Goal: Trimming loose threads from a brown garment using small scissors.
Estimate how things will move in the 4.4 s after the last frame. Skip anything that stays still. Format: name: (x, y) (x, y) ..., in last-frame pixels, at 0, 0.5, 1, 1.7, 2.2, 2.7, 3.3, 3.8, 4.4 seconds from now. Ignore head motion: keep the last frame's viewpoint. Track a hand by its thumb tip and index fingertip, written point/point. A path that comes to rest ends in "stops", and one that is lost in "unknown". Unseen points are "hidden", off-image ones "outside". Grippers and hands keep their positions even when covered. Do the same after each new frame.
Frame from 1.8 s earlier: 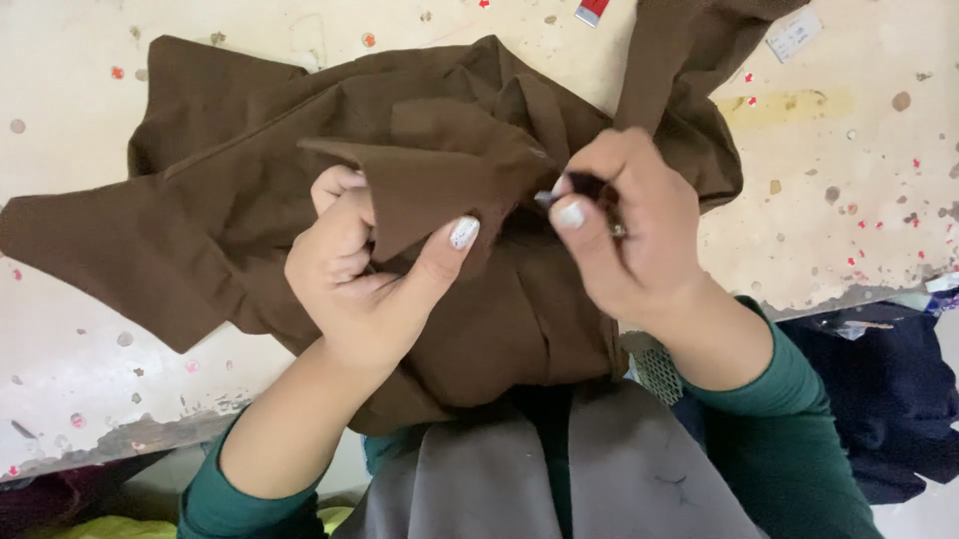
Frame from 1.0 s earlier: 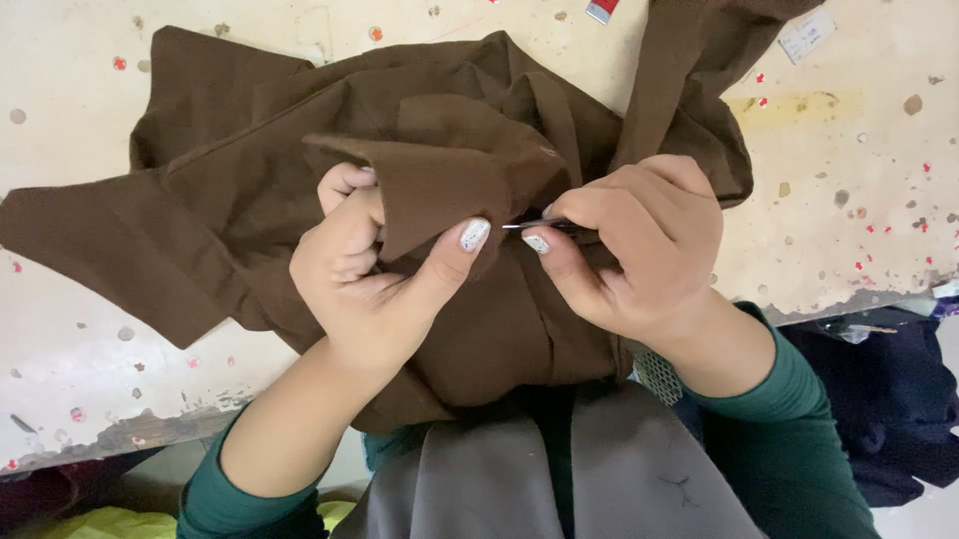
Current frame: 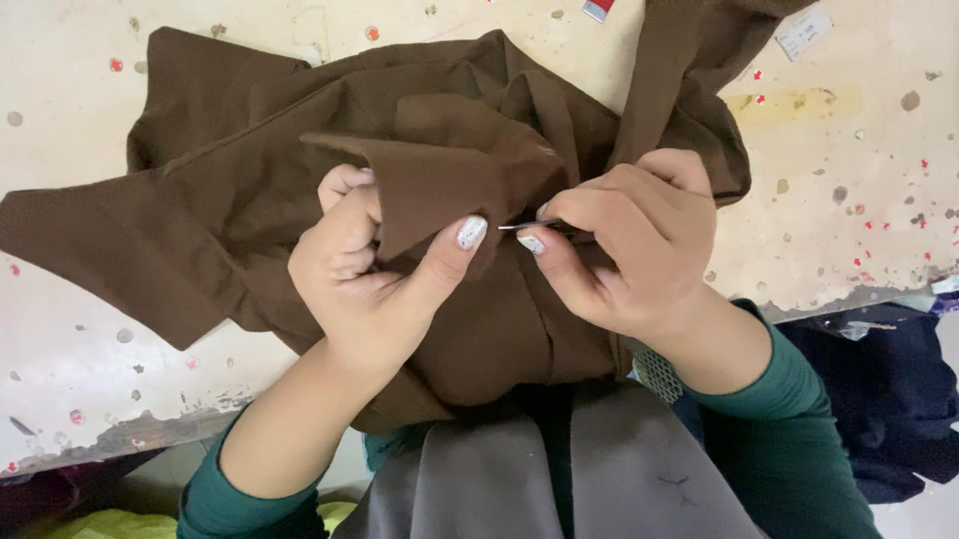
brown garment: (445, 213) (448, 219) (441, 230) (460, 228) (455, 230) (452, 224) (447, 223) (464, 223) (439, 222)
small black thread snips: (562, 229) (608, 290) (619, 223) (636, 232) (576, 280) (649, 218) (589, 269) (685, 170) (632, 219)
left hand: (469, 227)/(435, 236) (490, 234)/(446, 251) (472, 223)/(445, 198) (483, 242)/(440, 189) (465, 228)/(445, 250) (469, 238)/(457, 223) (470, 231)/(457, 167) (514, 247)/(489, 258) (473, 222)/(460, 227)
right hand: (539, 220)/(555, 219) (532, 238)/(534, 232) (551, 217)/(542, 188) (536, 246)/(541, 214) (492, 259)/(508, 256) (658, 243)/(595, 194) (502, 293)/(539, 257) (612, 153)/(630, 197) (633, 238)/(596, 222)

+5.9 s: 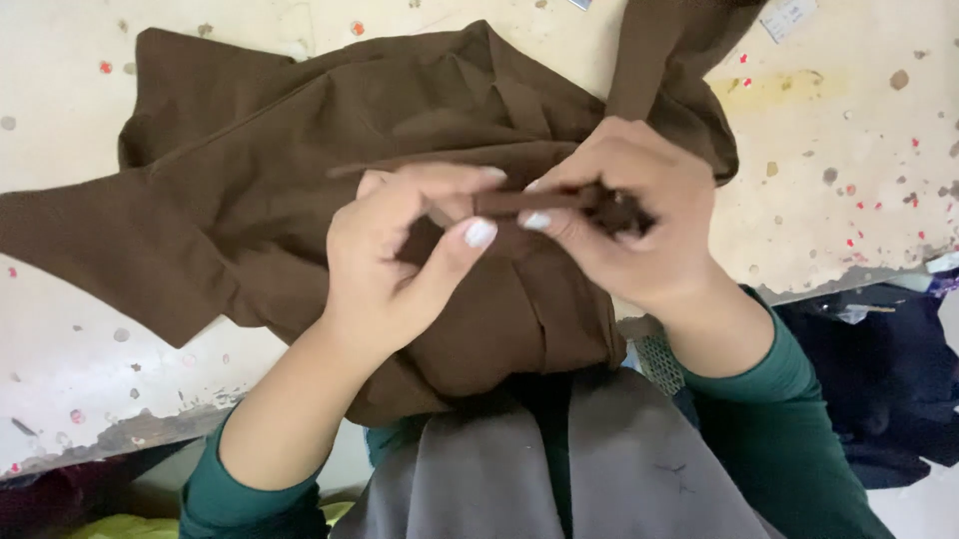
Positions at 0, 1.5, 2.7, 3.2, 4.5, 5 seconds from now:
brown garment: (435, 207) (428, 199) (449, 194) (465, 204) (459, 251) (436, 251)
small black thread snips: (617, 210) (556, 197) (592, 159) (620, 139) (649, 130) (618, 128)
left hand: (490, 230)/(498, 194) (415, 196)/(440, 230) (490, 207)/(485, 228) (462, 189)/(474, 196) (410, 229)/(389, 213) (361, 224)/(374, 221)
right hand: (528, 212)/(536, 186) (529, 221)/(528, 213) (517, 174)/(536, 194) (541, 135)/(525, 66) (655, 14)/outside (498, 137)/(469, 114)

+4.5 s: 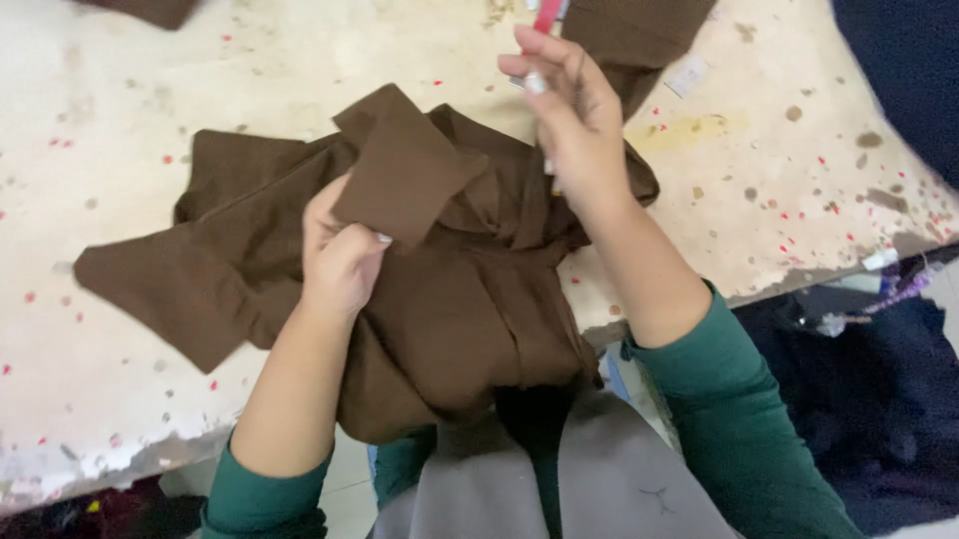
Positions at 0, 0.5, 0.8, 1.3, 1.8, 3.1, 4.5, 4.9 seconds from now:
brown garment: (423, 255) (408, 259) (392, 258) (390, 247) (389, 248) (391, 250) (403, 241) (379, 232)
small black thread snips: (548, 153) (525, 153) (510, 153) (559, 152) (563, 154) (574, 153) (459, 163) (496, 156)
left hand: (383, 239)/(367, 228) (348, 239)/(358, 238) (361, 228)/(370, 198) (368, 175)/(384, 194) (361, 181)/(383, 180) (395, 197)/(387, 211) (437, 235)/(428, 250) (375, 212)/(379, 239)
right hand: (531, 77)/(516, 45) (445, 170)/(427, 159) (472, 189)/(456, 149) (496, 139)/(499, 138) (499, 138)/(504, 149) (506, 134)/(516, 145) (404, 196)/(412, 193) (488, 160)/(488, 146)

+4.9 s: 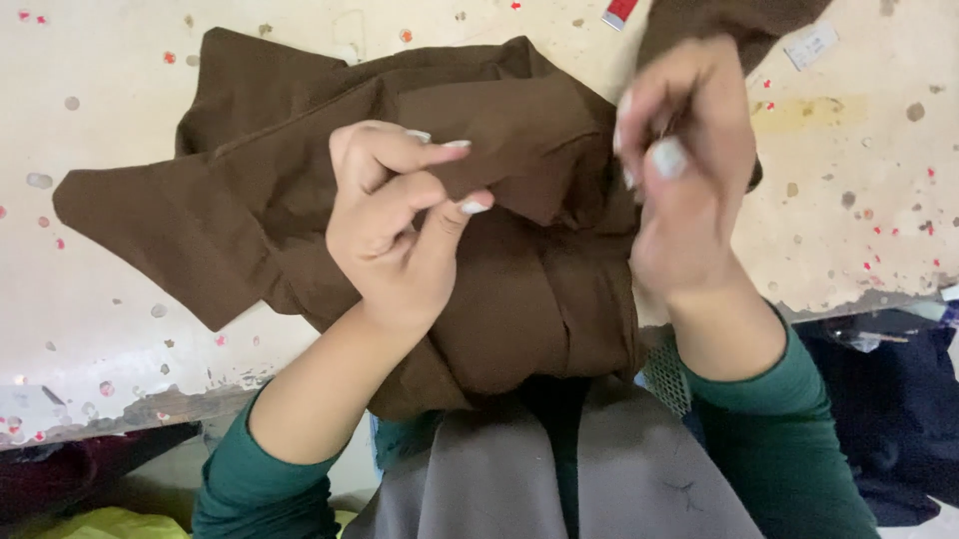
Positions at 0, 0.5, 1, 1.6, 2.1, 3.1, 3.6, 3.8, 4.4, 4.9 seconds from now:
brown garment: (465, 213) (477, 192) (485, 191) (487, 193) (487, 196) (484, 196) (492, 196) (495, 197) stops
small black thread snips: (656, 138) (555, 211) (554, 206) (556, 203) (556, 198) (557, 198) (560, 195) (557, 201) (568, 200) (564, 211)
left hand: (468, 188)/(458, 218) (467, 174)/(479, 207) (467, 176)/(474, 212) (467, 180)/(473, 203) (467, 171)/(472, 203) (470, 170)/(473, 203) (478, 172)/(479, 201) (485, 179)/(484, 196) (488, 178)/(490, 199) (469, 171)/(467, 207)
right hand: (656, 145)/(636, 118) (518, 205)/(533, 210) (521, 200)/(539, 205) (523, 200)/(536, 205) (524, 197)/(536, 197) (525, 194)/(532, 194) (526, 195)/(535, 202) (530, 186)/(542, 194) (537, 197)/(537, 207) (535, 208)/(541, 205)

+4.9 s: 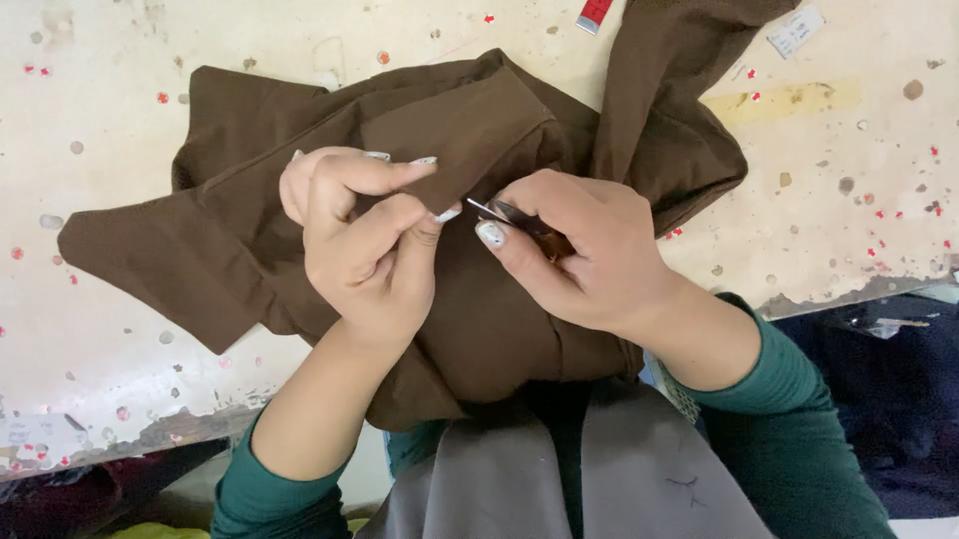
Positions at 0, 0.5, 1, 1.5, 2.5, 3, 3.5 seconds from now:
left hand: (422, 197)/(429, 229) (424, 193)/(441, 224) (428, 192)/(449, 218) (419, 190)/(443, 227) (427, 193)/(448, 224) (417, 189)/(440, 229) (421, 195)/(445, 237)
right hand: (496, 225)/(504, 222) (492, 222)/(502, 222) (494, 221)/(504, 219) (496, 234)/(502, 236) (493, 234)/(502, 249) (488, 226)/(503, 234) (485, 237)/(498, 238)

